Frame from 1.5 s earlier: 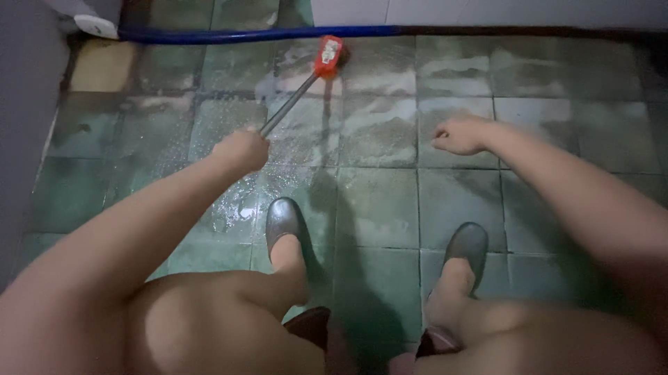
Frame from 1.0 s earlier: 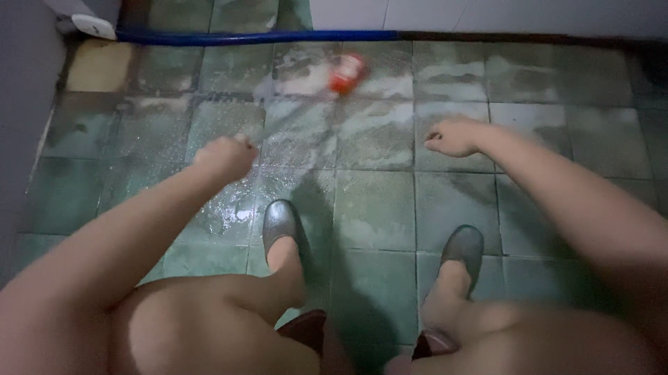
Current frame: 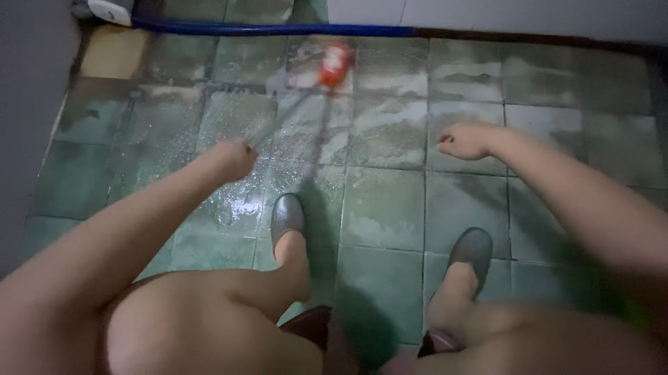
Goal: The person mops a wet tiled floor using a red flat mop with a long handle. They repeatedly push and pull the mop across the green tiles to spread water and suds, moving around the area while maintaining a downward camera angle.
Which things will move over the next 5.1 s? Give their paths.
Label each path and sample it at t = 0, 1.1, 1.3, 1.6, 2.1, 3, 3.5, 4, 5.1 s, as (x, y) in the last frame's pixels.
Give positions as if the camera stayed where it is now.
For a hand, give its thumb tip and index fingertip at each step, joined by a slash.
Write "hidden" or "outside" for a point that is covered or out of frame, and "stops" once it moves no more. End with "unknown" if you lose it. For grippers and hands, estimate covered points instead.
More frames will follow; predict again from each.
red long-handled scrub mop: (334, 67) (376, 105) (266, 52) (289, 60) (227, 61) (190, 77) (192, 105) (289, 64) (280, 63)
left hand: (255, 155)/(246, 166) (247, 166)/(239, 167) (216, 148)/(211, 159) (227, 166)/(222, 172) (186, 152)/(177, 161) (189, 176)/(183, 179) (256, 181)/(254, 189) (204, 211)/(209, 209) (193, 215)/(195, 210)
right hand: (436, 144)/(442, 143) (416, 144)/(423, 146) (420, 150)/(423, 149) (417, 149)/(419, 147) (415, 147)/(419, 147) (285, 132)/(296, 134) (221, 185)/(232, 185) (366, 131)/(377, 145) (368, 130)/(384, 136)

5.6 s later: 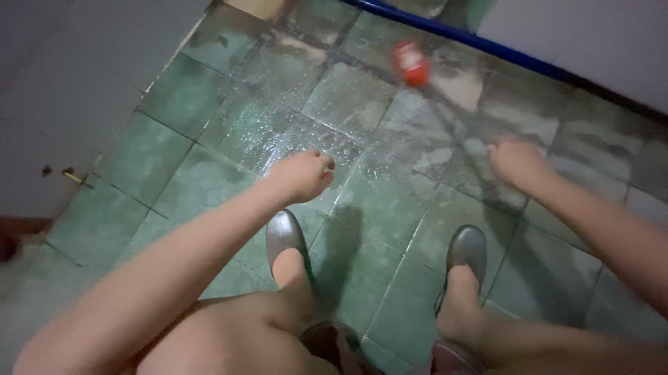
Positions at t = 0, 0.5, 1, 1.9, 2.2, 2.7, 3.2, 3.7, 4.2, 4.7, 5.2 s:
red long-handled scrub mop: (412, 66) (342, 97) (316, 113) (417, 60) (347, 91) (436, 65) (423, 65) (371, 101) (341, 134) (376, 100) (427, 71)
left hand: (330, 175)/(329, 169) (326, 171)/(326, 169) (328, 179)/(327, 176) (306, 182)/(304, 180) (309, 184)/(303, 182) (309, 178)/(304, 178) (308, 174)/(301, 177) (316, 179)/(309, 177) (319, 181)/(313, 182) (308, 181)/(300, 183) (297, 184)/(291, 186)
right hand: (489, 150)/(501, 158) (462, 158)/(469, 165) (430, 172)/(441, 176) (487, 149)/(492, 153) (440, 181)/(445, 185) (486, 178)/(495, 178) (493, 157)/(502, 159) (489, 190)/(496, 192) (463, 207)/(472, 214) (453, 194)/(465, 201) (496, 161)/(502, 175)

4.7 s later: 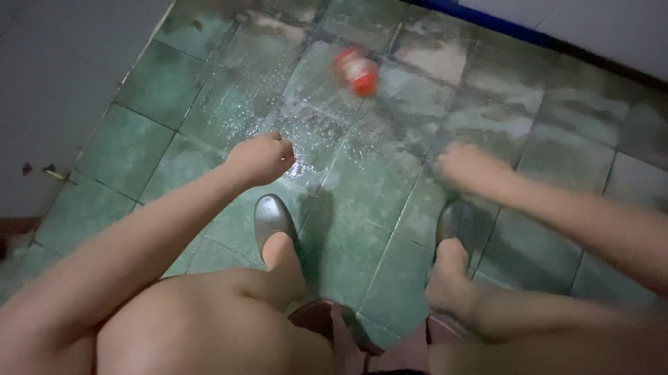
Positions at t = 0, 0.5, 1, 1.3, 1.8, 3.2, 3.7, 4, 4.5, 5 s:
red long-handled scrub mop: (357, 73) (408, 40) (277, 89) (288, 73) (312, 37) (320, 47) (316, 65) (292, 88) (296, 81) (271, 98)
left hand: (292, 159)/(284, 162) (281, 162)/(276, 166) (263, 176)/(257, 176) (250, 181)/(244, 181) (244, 171)/(233, 163) (254, 187)/(245, 187) (261, 183)/(251, 183) (263, 190)/(253, 188) (263, 196)/(253, 198) (256, 194)/(247, 194)
right hand: (438, 164)/(451, 171) (480, 129)/(487, 143) (398, 128)/(408, 143) (379, 152)/(401, 158) (392, 118)/(410, 126) (411, 147)/(422, 141) (442, 146)/(439, 145) (403, 164)/(416, 169) (400, 162)/(414, 165) (392, 159)/(404, 169)

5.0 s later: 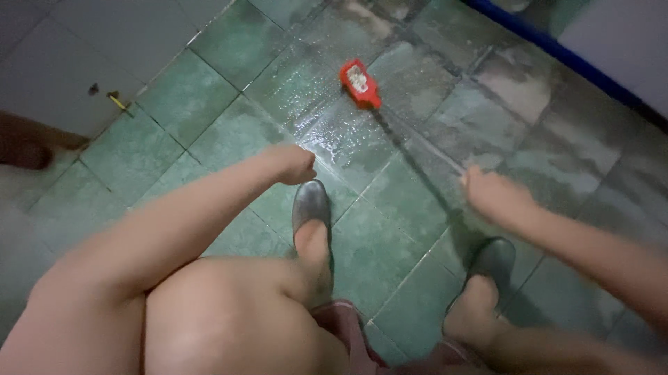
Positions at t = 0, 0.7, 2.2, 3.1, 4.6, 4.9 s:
red long-handled scrub mop: (360, 85) (321, 129) (322, 132) (320, 138) (332, 135) (383, 98)
left hand: (313, 176)/(302, 173) (308, 179)/(296, 176) (319, 179)/(308, 173) (326, 180)/(315, 176) (335, 177)/(325, 170) (332, 174)/(321, 169)
right hand: (467, 181)/(474, 193) (449, 219)/(461, 223) (459, 201)/(470, 206) (453, 210)/(459, 217) (471, 214)/(483, 217) (483, 211)/(489, 215)

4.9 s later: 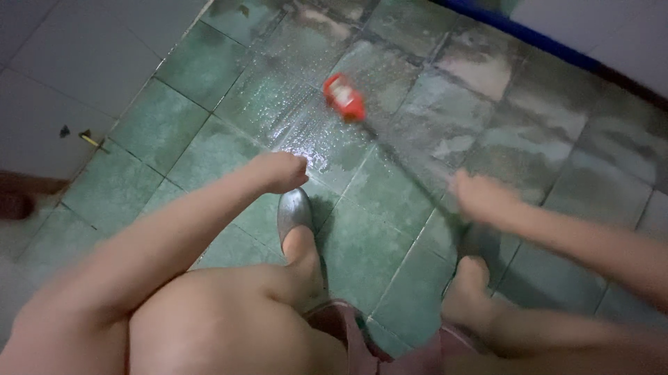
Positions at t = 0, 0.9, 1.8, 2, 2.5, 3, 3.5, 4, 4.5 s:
red long-handled scrub mop: (344, 99) (375, 86) (356, 126) (374, 121) (378, 131) (385, 126) (399, 112) (388, 123) (384, 123)
left hand: (306, 180)/(295, 176) (304, 177)/(292, 178) (309, 175)/(298, 175) (320, 175)/(307, 171) (330, 175)/(317, 172) (328, 174)/(318, 170) (325, 170)/(312, 165) (318, 172)/(307, 165) (311, 169)/(300, 165)
right hand: (456, 193)/(463, 195) (487, 173)/(502, 183) (492, 210)/(505, 216) (485, 229)/(502, 237) (494, 237)/(497, 250) (499, 217)/(500, 251) (499, 229)/(508, 235) (499, 214)/(497, 242) (494, 213)/(491, 239)

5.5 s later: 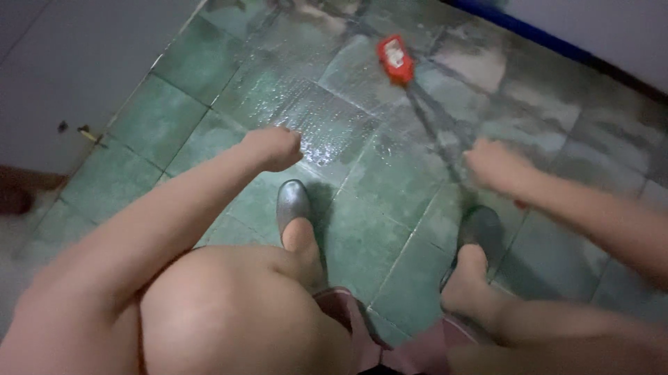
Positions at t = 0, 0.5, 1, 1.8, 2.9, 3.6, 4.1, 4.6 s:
red long-handled scrub mop: (396, 60) (296, 56) (223, 77) (276, 22) (206, 87) (275, 22) (277, 26) (274, 38)
left hand: (300, 154)/(290, 150) (293, 161)/(285, 158) (279, 168)/(272, 160) (272, 162)/(265, 153) (279, 159)/(271, 152) (285, 153)/(275, 146) (291, 149)/(283, 147) (299, 153)/(292, 150)
right hand: (466, 170)/(478, 169) (391, 114)/(406, 118) (346, 92)/(359, 107) (355, 92)/(369, 99) (333, 100)/(350, 108) (375, 85)/(393, 89) (379, 85)/(395, 91) (381, 98)/(396, 104)

